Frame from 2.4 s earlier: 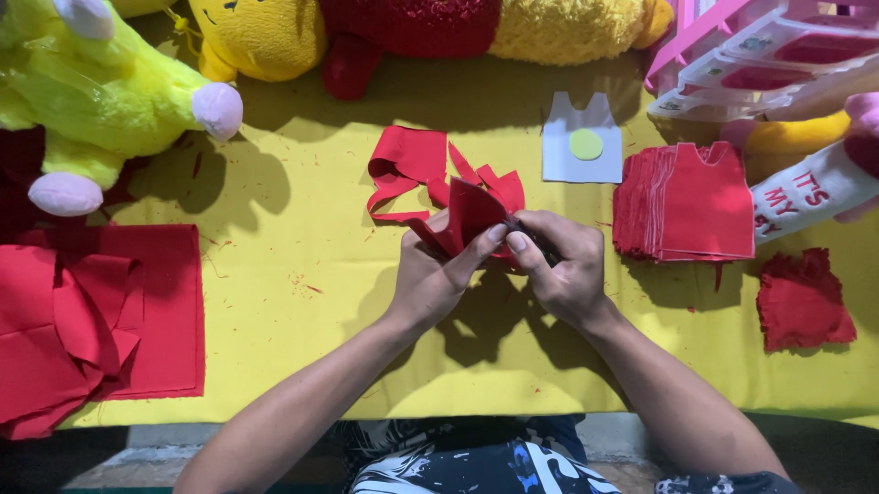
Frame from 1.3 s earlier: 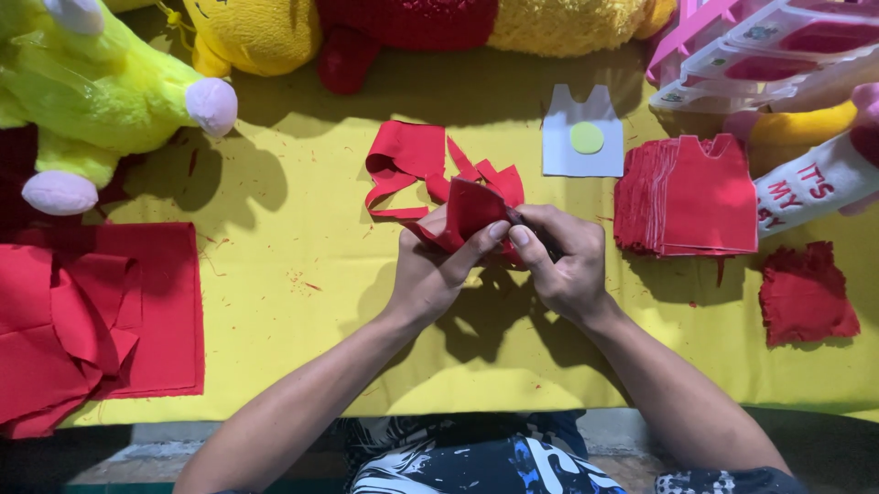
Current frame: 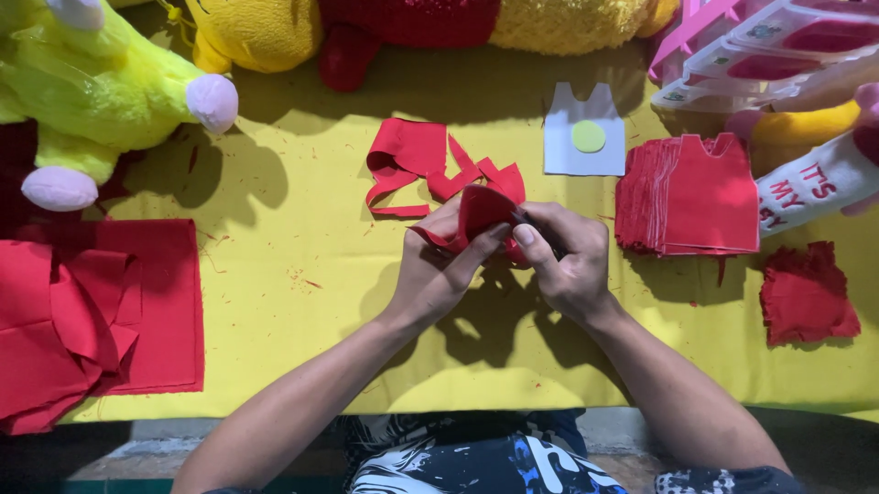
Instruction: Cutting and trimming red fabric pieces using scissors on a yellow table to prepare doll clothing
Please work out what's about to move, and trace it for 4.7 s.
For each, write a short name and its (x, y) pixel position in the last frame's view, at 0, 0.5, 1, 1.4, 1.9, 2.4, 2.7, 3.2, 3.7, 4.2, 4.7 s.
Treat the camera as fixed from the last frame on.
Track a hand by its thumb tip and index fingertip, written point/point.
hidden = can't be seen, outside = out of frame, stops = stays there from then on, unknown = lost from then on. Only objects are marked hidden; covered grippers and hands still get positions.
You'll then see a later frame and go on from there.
right hand: (517, 223)/(505, 214) (517, 219)/(506, 215) (519, 220)/(506, 216) (520, 220)/(507, 217) (522, 218)/(506, 216) (525, 217)/(511, 214) (527, 216)/(514, 217) (522, 219)/(508, 214) (523, 219)/(510, 216) (534, 216)/(521, 220) (524, 217)/(511, 216)

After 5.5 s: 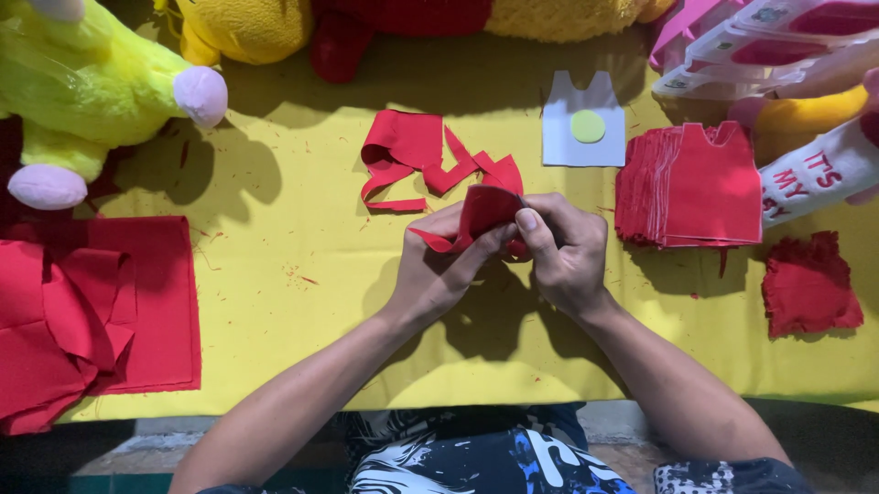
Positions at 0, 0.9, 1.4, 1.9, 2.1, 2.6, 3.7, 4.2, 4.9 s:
red fabric vest piece: (478, 217) (465, 202) (445, 185) (441, 187) (443, 186) (449, 192) (445, 189) (452, 196) (462, 196)
black thread snips: (541, 217) (553, 213) (541, 214) (531, 222) (531, 222) (532, 222) (536, 220) (541, 224) (562, 210)
left hand: (517, 230)/(505, 249) (513, 214)/(496, 223) (496, 204)/(476, 197) (502, 209)/(481, 201) (503, 211)/(482, 203) (504, 215)/(482, 217) (505, 202)/(487, 216) (507, 208)/(484, 211) (513, 229)/(488, 224)
right hand: (528, 208)/(513, 213) (521, 216)/(520, 207) (514, 219)/(494, 201) (509, 221)/(495, 199) (509, 219)/(500, 202) (513, 217)/(502, 203) (522, 207)/(505, 201) (508, 218)/(502, 198) (536, 189)/(533, 191)

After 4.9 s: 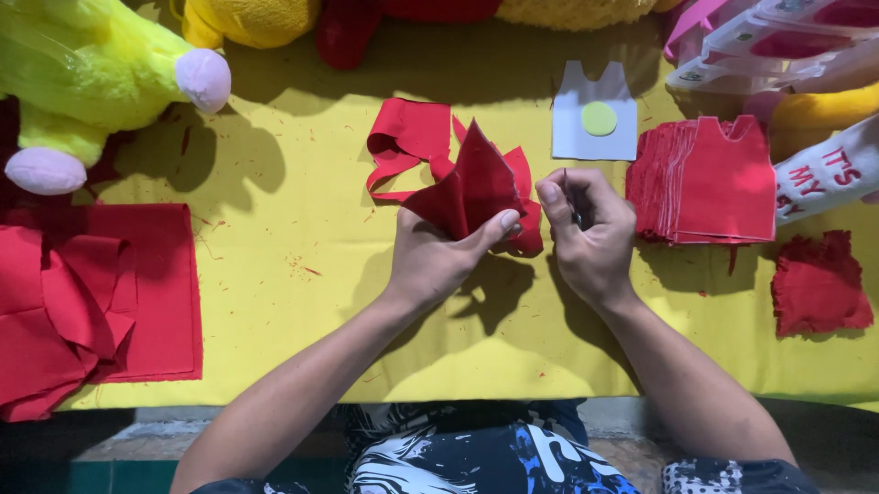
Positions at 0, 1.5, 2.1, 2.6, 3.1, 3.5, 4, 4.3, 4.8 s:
red fabric vest piece: (471, 188) (457, 179) (456, 179) (466, 188) (492, 194) (507, 240) (498, 213) (498, 222) (501, 227)
black thread snips: (573, 203) (547, 211) (547, 210) (554, 218) (585, 202) (586, 198) (585, 198) (593, 194) (584, 202)
left hand: (523, 222)/(496, 216) (515, 197)/(490, 201) (516, 193)/(492, 200) (505, 200)/(489, 203) (466, 191)/(473, 179) (512, 220)/(508, 208) (472, 173)/(483, 166) (454, 161)/(494, 177) (521, 226)/(512, 206)
right hand: (547, 181)/(543, 184) (523, 202)/(516, 191) (524, 198)/(513, 194) (518, 211)/(520, 202) (564, 211)/(560, 211) (565, 215)/(559, 206) (540, 207)/(543, 185) (543, 204)/(544, 182) (530, 218)/(537, 173)

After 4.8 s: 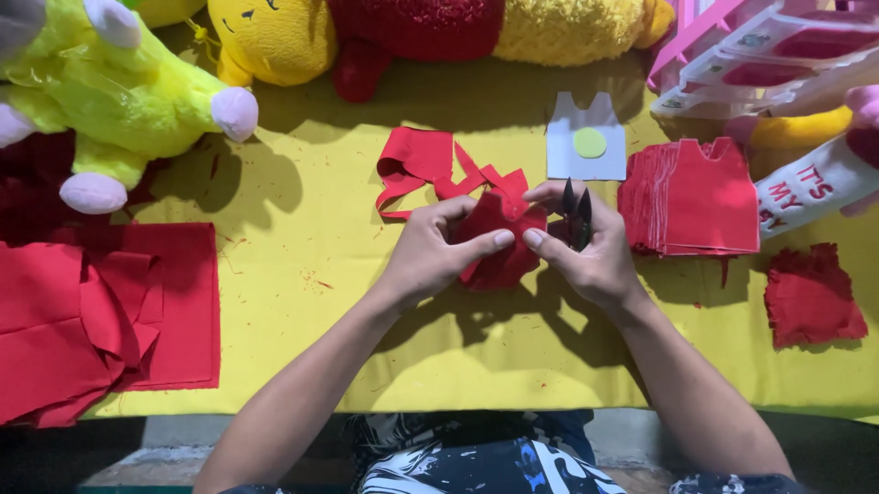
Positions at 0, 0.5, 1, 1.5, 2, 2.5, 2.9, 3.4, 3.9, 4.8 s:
red fabric vest piece: (500, 240) (493, 249) (475, 267) (479, 215) (477, 213) (463, 204) stops
black thread snips: (575, 217) (561, 235) (551, 244) (563, 227) (557, 229) (547, 232) stops
left hand: (518, 239)/(509, 221) (498, 251)/(495, 247) (501, 266)/(493, 257) (486, 209)/(471, 196) (504, 223)/(490, 224) (503, 217)/(493, 216) (503, 219)/(488, 213) (502, 226)/(493, 208) stops
right hand: (527, 232)/(532, 192) (525, 239)/(521, 203) (507, 260)/(504, 252) (520, 242)/(521, 235) (514, 244)/(515, 239) (524, 246)/(508, 216) (526, 234)/(512, 216) (522, 232)/(502, 212) (527, 228)/(508, 211) (526, 229)/(510, 214)

